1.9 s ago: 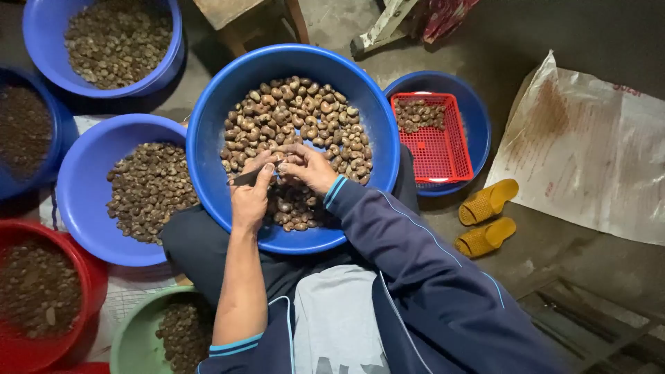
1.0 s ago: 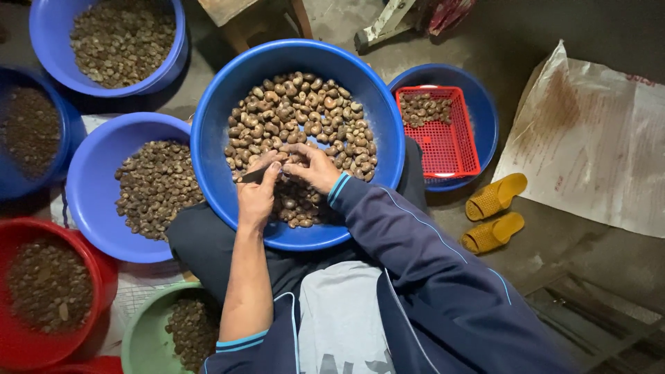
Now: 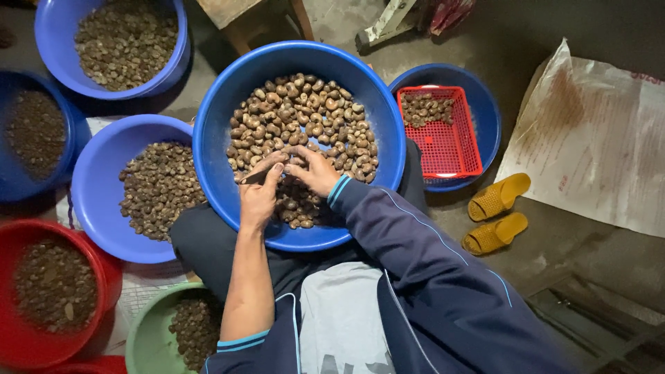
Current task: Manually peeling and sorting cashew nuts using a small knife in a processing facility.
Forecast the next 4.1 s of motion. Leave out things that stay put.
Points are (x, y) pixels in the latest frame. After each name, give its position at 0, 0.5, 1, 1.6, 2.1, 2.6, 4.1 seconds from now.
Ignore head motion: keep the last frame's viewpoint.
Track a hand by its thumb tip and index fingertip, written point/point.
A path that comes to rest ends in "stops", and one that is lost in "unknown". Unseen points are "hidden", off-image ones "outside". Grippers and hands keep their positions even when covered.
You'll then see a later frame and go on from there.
small dark knife: (257, 177) (251, 174) (249, 174) (247, 174) (245, 176) (216, 179) (221, 180)
left hand: (280, 167)/(284, 161) (277, 163)/(279, 156) (276, 163)/(278, 155) (270, 162)/(272, 155) (270, 163)/(271, 157) (233, 165)/(236, 158) (241, 164)/(243, 157)
right hand: (286, 167)/(284, 151) (287, 165)/(286, 149) (287, 165)/(287, 147) (282, 168)/(286, 145) (285, 172)/(291, 152) (420, 121)/(434, 115) (262, 171)/(257, 155)

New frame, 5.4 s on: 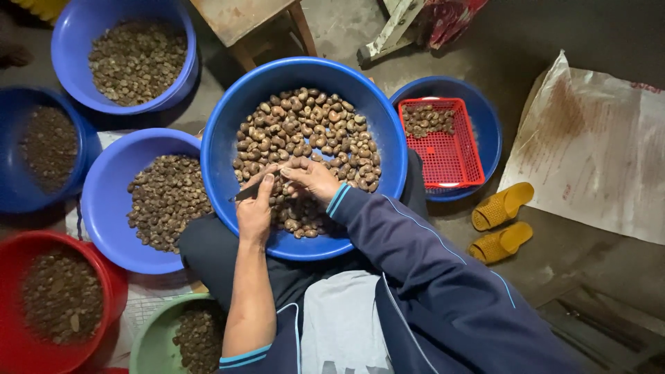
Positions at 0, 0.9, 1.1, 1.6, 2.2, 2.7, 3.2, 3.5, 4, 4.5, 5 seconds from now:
small dark knife: (250, 191) (253, 190) (253, 190) (242, 188) (237, 190) (230, 193) (236, 192) (237, 192) (245, 191) (252, 187) (253, 187)
brown cashew nut: (283, 169) (285, 171) (285, 172) (339, 143) hidden hidden hidden hidden hidden hidden hidden
left hand: (272, 177)/(276, 170) (276, 177)/(277, 170) (275, 178)/(278, 173) (259, 177)/(262, 170) (253, 175)/(255, 169) (245, 176)/(249, 169) (251, 177)/(253, 169) (252, 177)/(253, 170) (264, 177)/(265, 173) (272, 174)/(275, 168) (272, 173)/(275, 166)
right hand: (285, 170)/(285, 166) (289, 173)/(290, 165) (289, 175)/(291, 165) (337, 146)/(342, 138) (421, 124)/(422, 114) (287, 208)/(278, 196) (290, 202)/(286, 198) (295, 205)/(291, 198) (289, 175)/(287, 164) (291, 169)/(289, 156) (291, 171)/(290, 157)

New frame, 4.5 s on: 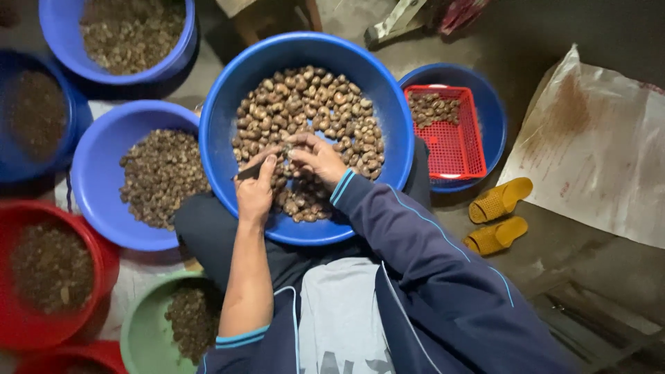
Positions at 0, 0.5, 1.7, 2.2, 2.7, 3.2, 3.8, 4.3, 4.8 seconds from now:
left hand: (274, 157)/(277, 151) (274, 157)/(278, 150) (256, 156)/(261, 148) (264, 158)/(265, 149) (274, 160)/(278, 153) (272, 161)/(277, 153) (280, 159)/(283, 154) stops
right hand: (292, 153)/(290, 139) (293, 155)/(291, 140) (330, 140)/(324, 125) (303, 170)/(301, 161) (297, 153)/(296, 148) (293, 156)/(293, 149) (295, 155)/(294, 148) (298, 155)/(295, 149) (299, 158)/(300, 147)

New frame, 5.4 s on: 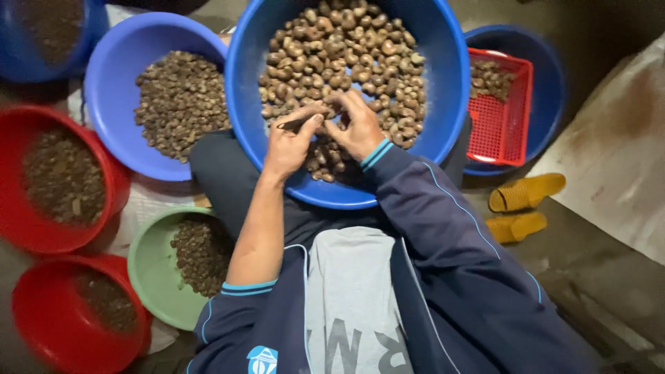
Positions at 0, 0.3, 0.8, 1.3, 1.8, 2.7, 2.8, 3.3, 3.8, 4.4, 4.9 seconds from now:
small dark knife: (296, 124) (279, 115) (265, 117) (252, 120) (260, 121) (269, 126) (268, 126) (281, 134) (289, 136) stops
brown cashew nut: (327, 112) (379, 90) hidden hidden hidden hidden hidden hidden hidden hidden hidden
brown cashew nut: hidden hidden hidden hidden hidden hidden hidden (320, 111) (327, 124) stops
left hand: (323, 119)/(327, 112) (306, 108)/(310, 103) (288, 106)/(291, 97) (271, 103)/(273, 91) (280, 105)/(282, 95) (289, 114)/(290, 103) (288, 115)/(290, 103) (306, 122)/(311, 113) (318, 127)/(324, 122) stops
right hand: (327, 121)/(327, 100) (377, 102)/(386, 78) (481, 97)/(504, 82) (297, 140)/(295, 129) (299, 140)/(299, 139) (310, 156)/(307, 148) (311, 152)/(308, 145) (329, 114)/(329, 98) (325, 133)/(329, 106) stops

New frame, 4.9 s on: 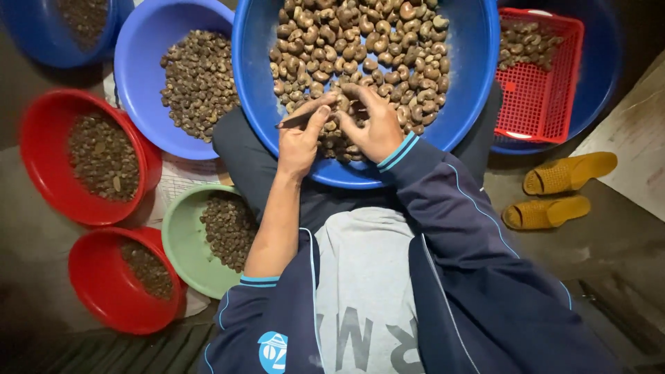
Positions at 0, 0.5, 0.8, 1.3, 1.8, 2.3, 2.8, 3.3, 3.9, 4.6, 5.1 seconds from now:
small dark knife: (297, 121) (299, 129) (292, 127) (289, 129) (286, 126) (292, 124) (295, 132) (297, 132) (304, 132) stops
left hand: (330, 109)/(336, 100) (330, 111)/(334, 100) (318, 115)/(321, 102) (312, 114)/(316, 100) (309, 108)/(315, 99) (313, 108)/(320, 99) (325, 115)/(332, 104) (323, 113)/(329, 104) (332, 118)/(336, 108) stops
right hand: (339, 113)/(342, 88) (343, 103)/(334, 93) (418, 76)/(417, 63) (535, 70)/(561, 43) (361, 119)/(361, 102) (345, 109)/(349, 100) (346, 107)/(348, 99) (343, 112)/(346, 98) (347, 108)/(346, 90) (347, 114)/(344, 100) (353, 112)/(345, 101)

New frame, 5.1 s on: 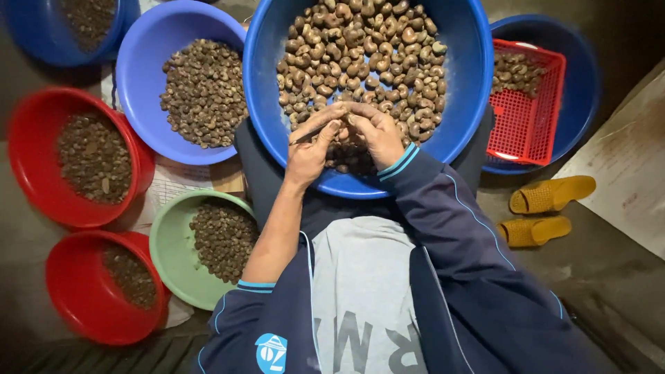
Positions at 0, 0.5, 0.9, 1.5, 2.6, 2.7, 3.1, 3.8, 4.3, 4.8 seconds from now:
small dark knife: (310, 135) (301, 131) (302, 130) (292, 129) (296, 129) (296, 130) (303, 136) stops
brown cashew nut: (345, 116) (388, 96) hidden hidden hidden hidden hidden hidden hidden hidden
brown cashew nut: hidden hidden hidden hidden hidden hidden (345, 110) (344, 118) stops
left hand: (338, 121)/(343, 111) (328, 121)/(334, 113) (326, 122)/(332, 111) (311, 115)/(318, 104) (316, 116)/(321, 107) (315, 117)/(320, 106) (330, 123)/(337, 113) (333, 126)/(339, 119) stops
right hand: (352, 118)/(345, 108) (389, 105)/(388, 93) (515, 91)/(534, 71) (340, 111)/(336, 105) (353, 116)/(356, 113) (351, 117)/(356, 109) (352, 110)/(348, 97) (346, 128)/(347, 104) (341, 133)/(337, 110) (343, 131)/(342, 109)

